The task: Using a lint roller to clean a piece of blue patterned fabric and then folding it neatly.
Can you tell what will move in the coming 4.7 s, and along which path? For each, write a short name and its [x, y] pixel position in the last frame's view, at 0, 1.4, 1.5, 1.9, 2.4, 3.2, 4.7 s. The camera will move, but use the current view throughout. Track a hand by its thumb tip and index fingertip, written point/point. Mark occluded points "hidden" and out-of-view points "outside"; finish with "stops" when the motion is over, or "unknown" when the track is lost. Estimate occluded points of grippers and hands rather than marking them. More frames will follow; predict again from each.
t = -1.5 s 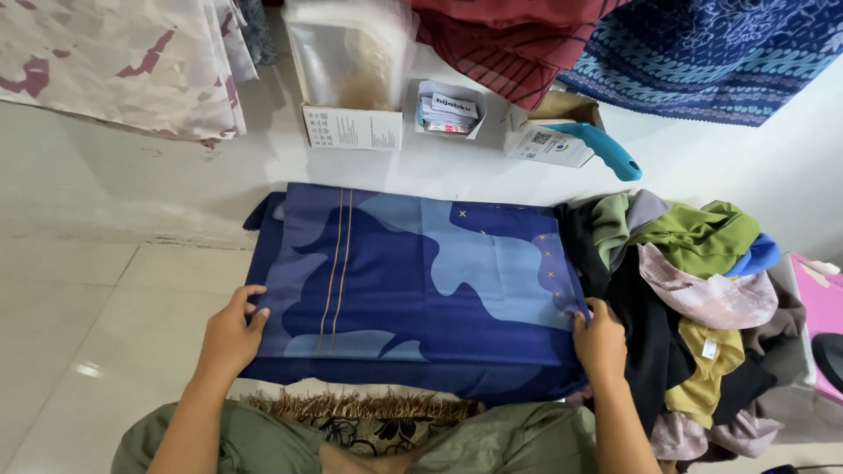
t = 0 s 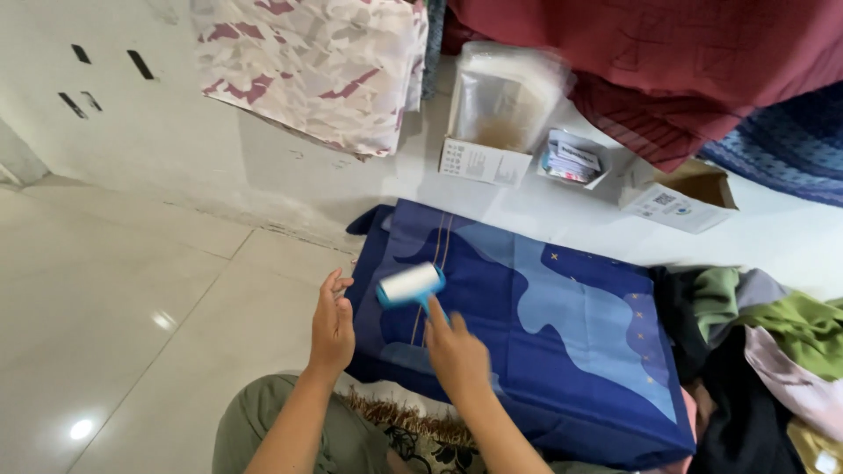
blue patterned fabric: [520, 305] [514, 308] [515, 306] [514, 304] [513, 306] [514, 306] [500, 318]
blue-handled lint roller: [416, 292] [470, 302] [485, 359] [522, 344] [515, 295] [556, 262] [630, 448]
left hand: [343, 298]/[339, 271] [415, 329]/[409, 295] [416, 330]/[410, 295] [415, 330]/[409, 295] [412, 327]/[405, 293] stops
right hand: [429, 326]/[429, 298] [474, 347]/[485, 313] [489, 414]/[502, 374] [523, 387]/[537, 355] [519, 337]/[532, 309] [560, 294]/[575, 273] outside/[662, 467]

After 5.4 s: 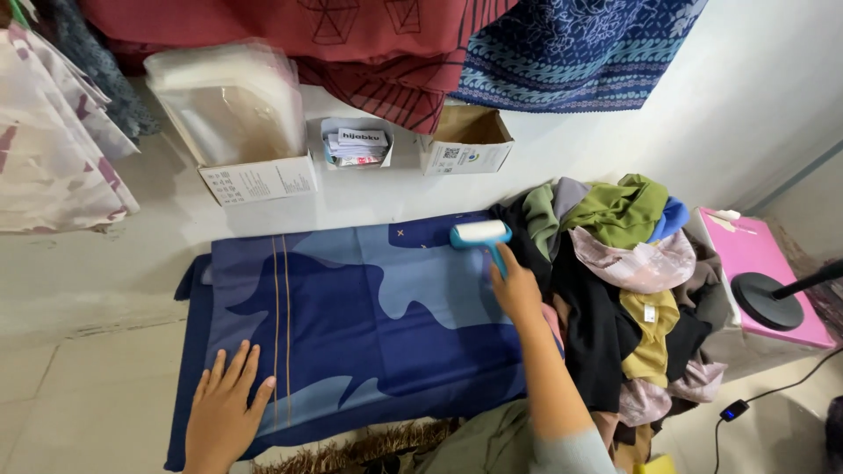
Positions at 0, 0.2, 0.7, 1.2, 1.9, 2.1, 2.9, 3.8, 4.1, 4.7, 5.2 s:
blue patterned fabric: [373, 324] [367, 324] [372, 319] [375, 300] [381, 305] [377, 297] [384, 364] [376, 323] stops
blue-handled lint roller: [483, 241] [516, 310] [555, 291] [471, 138] [491, 146] stops
left hand: [275, 377]/[258, 346] [274, 381]/[257, 346] [275, 382]/[256, 345] [270, 361]/[263, 341] [238, 425]/[246, 413] [234, 398]/[239, 389] outside [211, 347]/[212, 352] [221, 341]/[213, 344] [171, 375]/[152, 407] [214, 446]/outside
right hand: [493, 267]/[499, 245] [529, 353]/[536, 323] [576, 347]/[586, 312] [481, 167]/[491, 142] [535, 357]/[528, 338] [535, 343]/[532, 337] [586, 388]/[581, 397] [514, 287]/[519, 286] [513, 283]/[522, 285] [550, 302]/[555, 308] [549, 353]/[567, 343]

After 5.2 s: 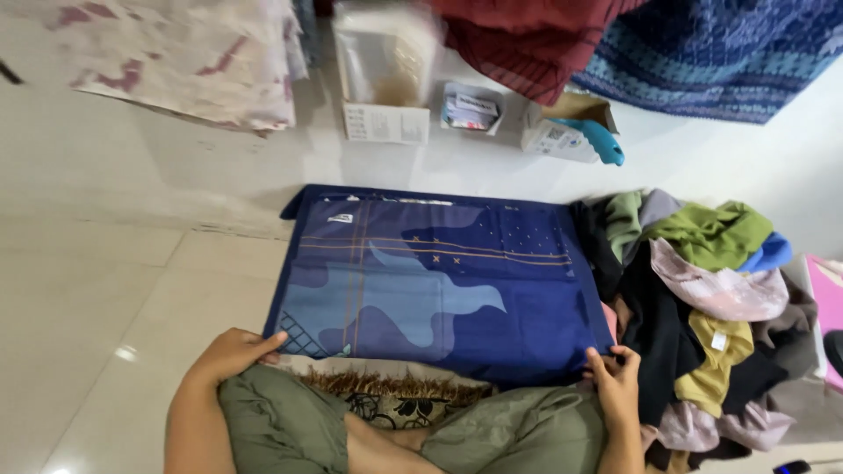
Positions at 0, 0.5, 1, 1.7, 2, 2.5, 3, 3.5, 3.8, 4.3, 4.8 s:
blue patterned fabric: [435, 279] [436, 283] [440, 281] [437, 264] [437, 256] [437, 259] [441, 226] [430, 264] stops
blue-handled lint roller: [591, 134] [591, 134] [591, 134] [591, 134] [591, 134] [591, 134] [591, 134] [591, 134] [591, 134] [572, 116] [412, 268]
left hand: [288, 332]/[279, 364] [284, 330]/[262, 350] [277, 332]/[281, 323] [268, 246]/[271, 246] [307, 194]/[303, 197] [321, 204]/[312, 204] [296, 165]/[293, 164] [288, 279]/[290, 277] [274, 273]/[292, 271] [364, 256]/[353, 233] [352, 247]/[350, 229]
right hand: [592, 351]/[612, 348] [589, 355]/[595, 340] [584, 368]/[585, 350] [617, 291]/[613, 290] [577, 231]/[580, 235] [555, 238]/[564, 235] [597, 207]/[597, 204] [575, 317]/[574, 311] [627, 243]/[620, 251] [602, 144]/[611, 127] [436, 301]/[437, 269]

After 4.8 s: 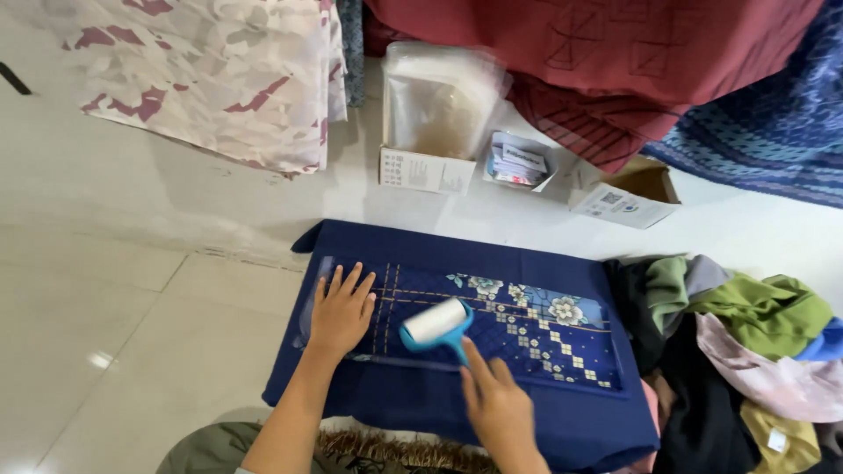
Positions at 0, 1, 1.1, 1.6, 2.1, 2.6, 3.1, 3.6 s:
blue-handled lint roller: [441, 332] [484, 291] [481, 275] [526, 383] [539, 311] [581, 345] [585, 338] [627, 422]
left hand: [372, 296]/[371, 274] [367, 300]/[362, 274] [367, 299]/[362, 275] [366, 304]/[361, 277] [364, 302]/[359, 276] [366, 301]/[359, 275] [363, 302]/[358, 275] [349, 291]/[345, 266]
right hand: [465, 370]/[469, 336] [485, 330]/[497, 305] [485, 312]/[494, 289] [533, 438]/[551, 399] [538, 361]/[554, 332] [578, 392]/[598, 364] [585, 390]/[605, 361] outside/[661, 452]

